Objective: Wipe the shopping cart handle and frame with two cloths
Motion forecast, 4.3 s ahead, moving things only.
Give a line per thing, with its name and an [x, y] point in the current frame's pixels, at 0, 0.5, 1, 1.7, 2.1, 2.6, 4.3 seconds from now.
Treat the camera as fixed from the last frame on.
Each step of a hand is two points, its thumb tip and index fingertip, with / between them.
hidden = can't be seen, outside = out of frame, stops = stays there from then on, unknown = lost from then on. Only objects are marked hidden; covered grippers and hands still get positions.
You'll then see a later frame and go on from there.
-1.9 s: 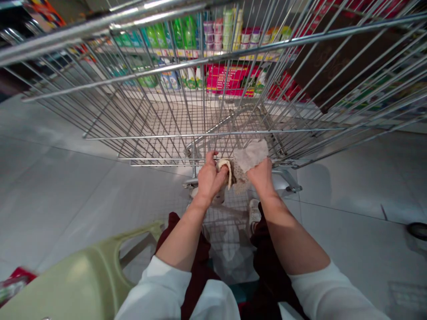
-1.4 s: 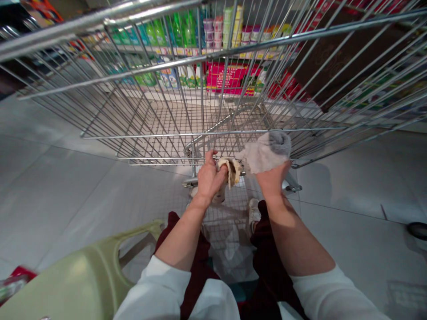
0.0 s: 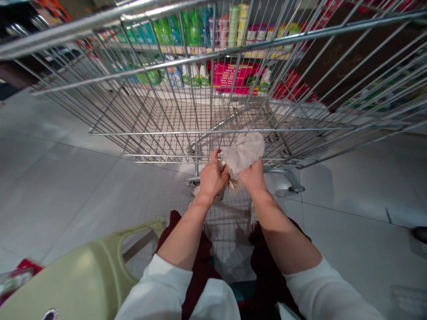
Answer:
cream cloth: [228, 175] [229, 175] [228, 186] [225, 189] [210, 164] [203, 146] [180, 156]
grey cloth: [243, 153] [247, 152] [228, 158] [220, 159] [236, 151] [230, 154] [227, 154]
metal wire shopping cart: [217, 100] [216, 99] [217, 99] [216, 99] [212, 100] [208, 97] [215, 99]
left hand: [226, 167]/[219, 151] [224, 170]/[217, 155] [223, 173]/[216, 154] [221, 175]/[222, 170] [205, 163]/[203, 153] [198, 149]/[194, 142] [178, 150]/[171, 146]
right hand: [232, 158]/[228, 153] [238, 158]/[240, 158] [220, 163]/[225, 164] [224, 166]/[226, 168] [231, 155]/[235, 148] [225, 158]/[225, 153] [223, 156]/[224, 152]

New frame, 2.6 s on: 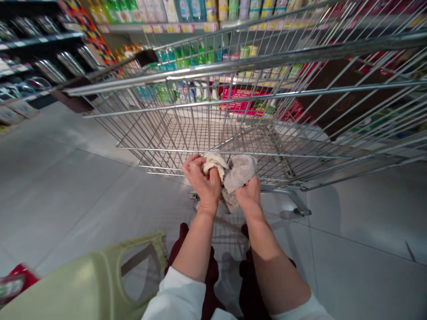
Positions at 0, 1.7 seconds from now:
cream cloth: [214, 165] [191, 172]
left hand: [209, 168]/[206, 162] [189, 166]/[184, 163]

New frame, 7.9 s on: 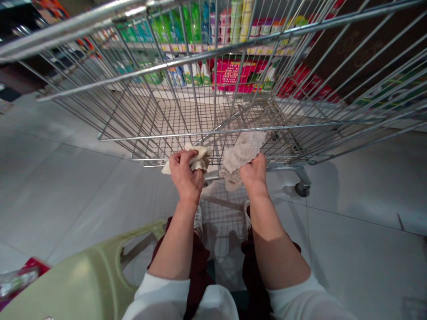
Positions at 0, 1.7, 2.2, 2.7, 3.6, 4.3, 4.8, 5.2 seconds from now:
cream cloth: [195, 159] [211, 149] [212, 153] [206, 160] [205, 162] [209, 163] stops
grey cloth: hidden [244, 152] [242, 154] [242, 154] [222, 163] [243, 154] [240, 163] [259, 152]
left hand: [197, 165]/[196, 153] [214, 166]/[215, 145] [210, 165]/[210, 151] [204, 156]/[192, 145] [208, 163]/[201, 148] stops

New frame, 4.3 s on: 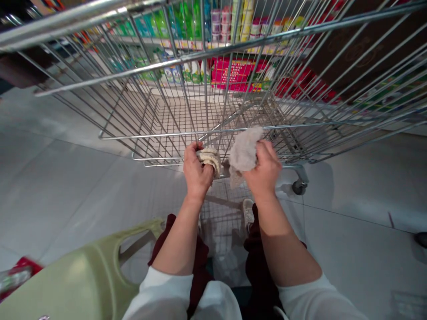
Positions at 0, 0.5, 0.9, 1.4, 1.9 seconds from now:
grey cloth: [244, 152] [240, 161] [259, 150] [280, 147] [266, 152]
right hand: [246, 153]/[244, 149] [247, 165]/[242, 164] [259, 151]/[259, 145] [274, 144]/[278, 136] [271, 148]/[269, 145]

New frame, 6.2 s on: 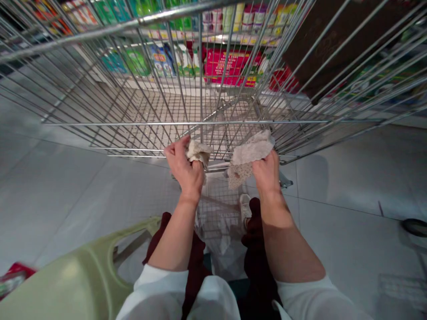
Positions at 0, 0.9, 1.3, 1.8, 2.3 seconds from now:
cream cloth: [198, 154] [208, 157] stops
grey cloth: [250, 154] [299, 139] [262, 159] [300, 137] [259, 161]
left hand: [194, 157]/[189, 137] [206, 154]/[197, 137] stops
right hand: [251, 151]/[247, 150] [293, 141]/[298, 126] [269, 158]/[261, 154] [298, 142]/[298, 130] [265, 163]/[260, 157]

